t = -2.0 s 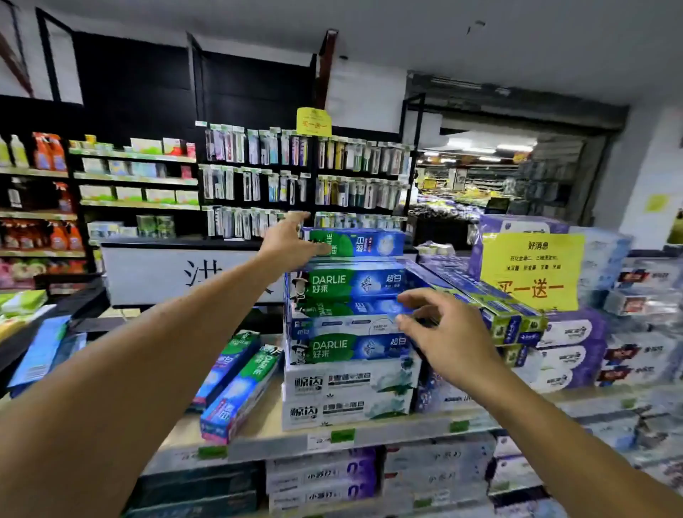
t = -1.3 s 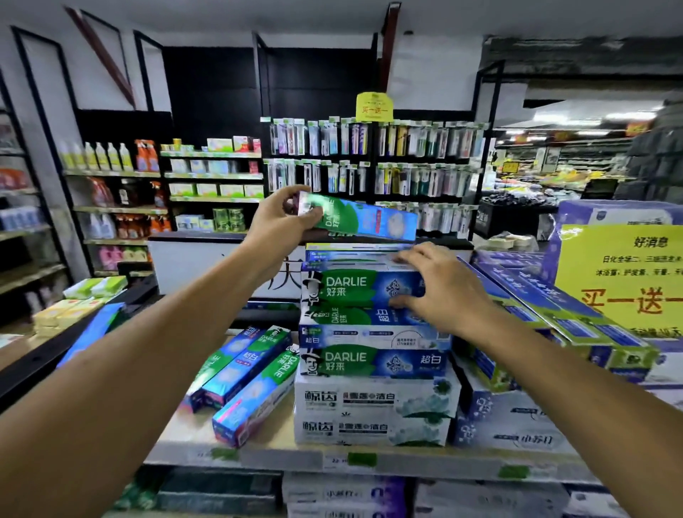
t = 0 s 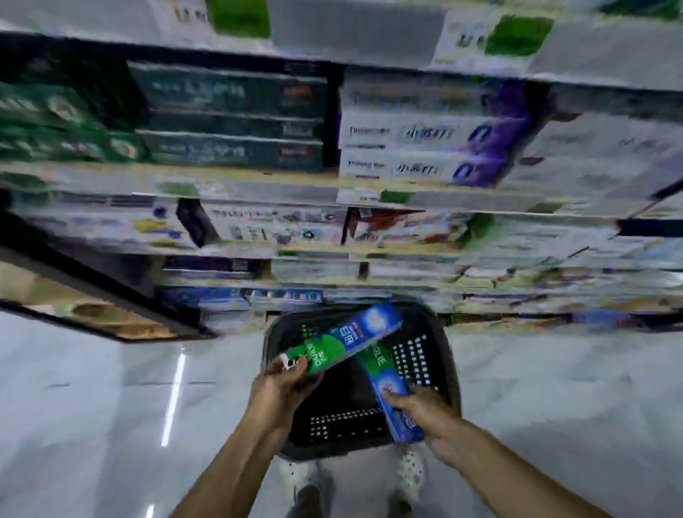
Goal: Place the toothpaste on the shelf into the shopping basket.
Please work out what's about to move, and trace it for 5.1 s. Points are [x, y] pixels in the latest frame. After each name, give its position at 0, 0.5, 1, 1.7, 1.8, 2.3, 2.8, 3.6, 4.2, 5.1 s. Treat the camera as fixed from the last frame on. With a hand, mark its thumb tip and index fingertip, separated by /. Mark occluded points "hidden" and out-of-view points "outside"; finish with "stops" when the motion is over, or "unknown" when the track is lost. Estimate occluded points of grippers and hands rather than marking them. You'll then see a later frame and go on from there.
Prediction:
green and blue Darlie toothpaste box: [341, 340] [335, 378] [318, 374] hidden hidden hidden hidden hidden hidden [324, 380]
green and blue Darlie toothpaste box: [388, 390] [352, 393] [335, 380] hidden hidden hidden hidden hidden [333, 375] [333, 375]
green and blue Darlie toothpaste box: hidden hidden hidden hidden hidden hidden hidden [388, 248] [325, 392] [345, 378]
green and blue Darlie toothpaste box with yellow emblem: hidden hidden hidden hidden hidden hidden hidden hidden [370, 386] [356, 374]
left hand: [308, 366]/[309, 353] [339, 397]/[337, 395] [328, 391]/[325, 390] [393, 119]/[395, 118] outside unknown
right hand: [383, 399]/[384, 403] [348, 390]/[352, 396] [343, 390]/[344, 387] [497, 132]/[477, 129] outside unknown

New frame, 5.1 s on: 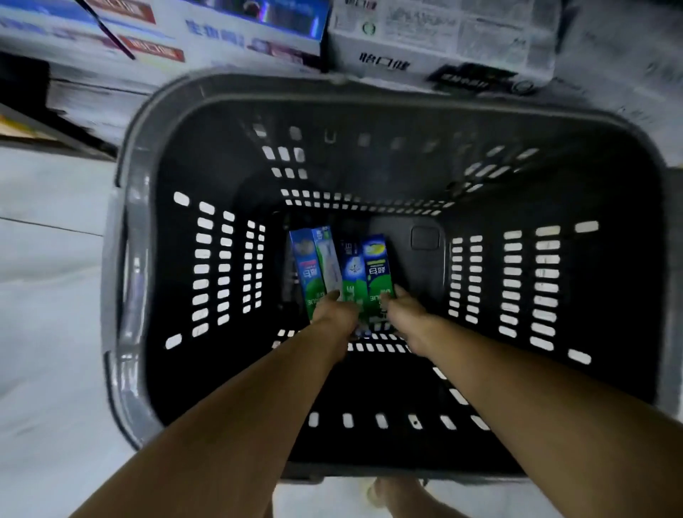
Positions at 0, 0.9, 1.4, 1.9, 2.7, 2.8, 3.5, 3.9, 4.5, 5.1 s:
green and blue Darlie toothpaste box: [354, 280] hidden hidden hidden [391, 364] [391, 364] [391, 364] [391, 364] hidden hidden
green and blue Darlie toothpaste box with yellow emblem: [378, 274] hidden hidden hidden [391, 296] stops
green and blue Darlie toothpaste box: hidden hidden hidden hidden hidden hidden [476, 329] [417, 293] [476, 307] hidden
green and blue Darlie toothpaste box: hidden hidden hidden hidden hidden hidden [305, 299] [365, 277] [370, 292] hidden

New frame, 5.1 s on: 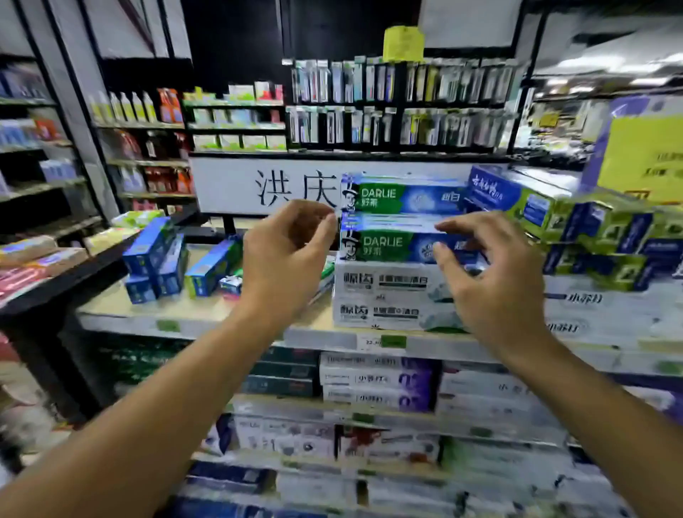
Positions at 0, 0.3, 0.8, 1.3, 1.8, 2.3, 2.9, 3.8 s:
green and blue Darlie toothpaste box: [403, 246] [403, 246] [405, 232] [369, 337] outside outside hidden hidden
green and blue Darlie toothpaste box: [403, 198] [407, 191] [408, 192] [304, 259] outside outside hidden hidden
green and blue Darlie toothpaste box: hidden hidden hidden [411, 232] hidden hidden hidden [397, 231]
left hand: [332, 218]/[337, 221] [361, 186]/[347, 166] [376, 188]/[359, 168] [251, 251]/[237, 246] outside outside outside [355, 187]/[353, 162]
right hand: [437, 243]/[435, 226] [412, 244]/[414, 206] [429, 253]/[428, 211] [379, 387]/[394, 334] outside outside outside [407, 236]/[418, 204]

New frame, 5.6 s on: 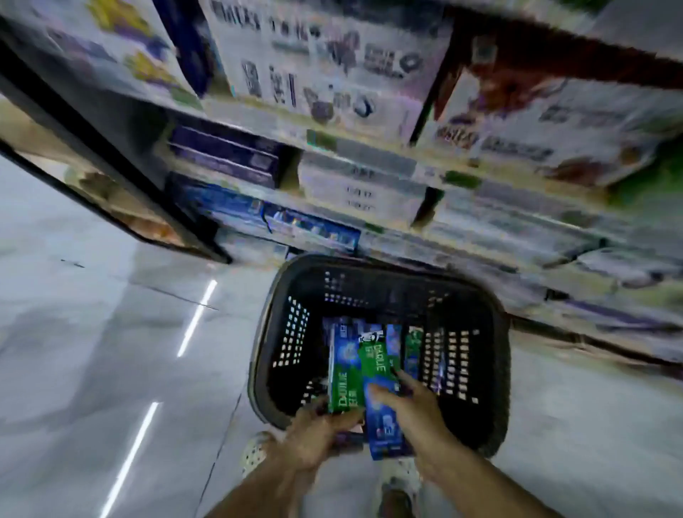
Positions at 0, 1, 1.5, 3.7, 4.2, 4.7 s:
green and blue Darlie toothpaste box: [345, 374] [374, 347] hidden hidden hidden hidden
green and blue Darlie toothpaste box: [379, 393] [388, 352] hidden hidden hidden hidden
green and blue Darlie toothpaste box: hidden hidden hidden [363, 321] [389, 363] [387, 347]
green and blue Darlie toothpaste box: hidden hidden hidden [407, 344] [417, 371] [401, 345]
left hand: [360, 418]/[361, 404] [376, 363]/[375, 355] unknown
right hand: [370, 392]/[376, 375] [407, 375]/[401, 363] unknown

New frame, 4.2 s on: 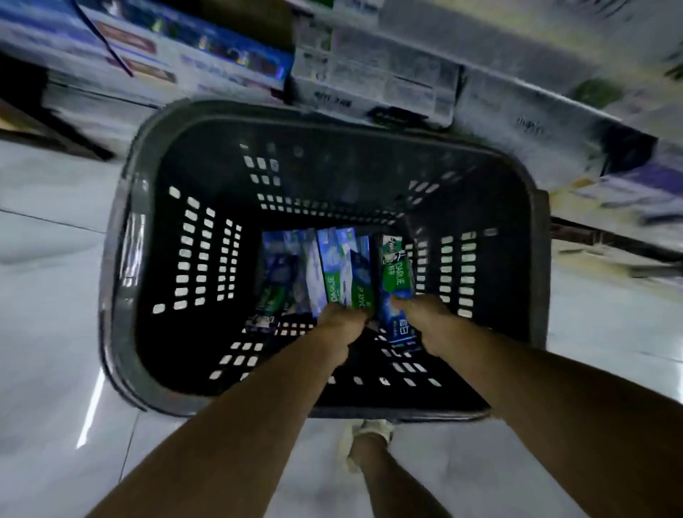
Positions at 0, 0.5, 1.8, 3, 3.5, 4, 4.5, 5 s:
green and blue Darlie toothpaste box: [357, 286] [352, 260] hidden hidden hidden hidden hidden hidden
green and blue Darlie toothpaste box: [397, 294] [379, 255] hidden hidden hidden hidden hidden hidden
left hand: [365, 314]/[357, 314] [330, 301]/[341, 289] unknown
right hand: [385, 295]/[402, 304] [391, 321]/[376, 306] unknown

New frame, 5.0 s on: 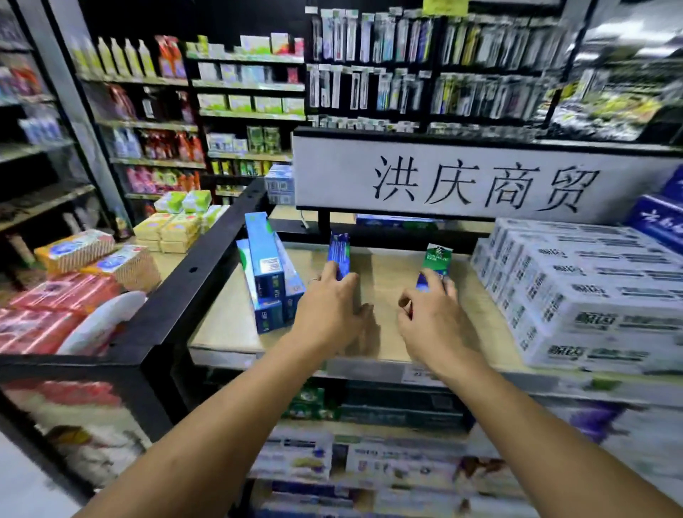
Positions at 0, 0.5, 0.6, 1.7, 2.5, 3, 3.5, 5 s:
green and blue toothpaste box with pink end: [431, 272] [470, 368] [497, 454] outside hidden hidden hidden hidden
blue and green toothpaste box with yellow end: [338, 262] [374, 334] [386, 402] outside hidden hidden hidden hidden
blue toothpaste box: [264, 253] [264, 253] [264, 253] [264, 253] [264, 253] [255, 229] [229, 245] outside
blue and white toothpaste box: [289, 278] [289, 278] [289, 278] [289, 278] [289, 278] [277, 264] [285, 271] outside
left hand: [367, 305]/[350, 292] [376, 399]/[386, 341] [394, 482]/[401, 418] outside [236, 327]/[225, 303] [265, 255]/[257, 228] [242, 260]/[227, 245] outside
right hand: [400, 303]/[403, 300] [471, 427]/[466, 391] outside/[496, 497] outside [317, 348]/[312, 345] [258, 284]/[263, 271] [292, 272]/[281, 254] outside

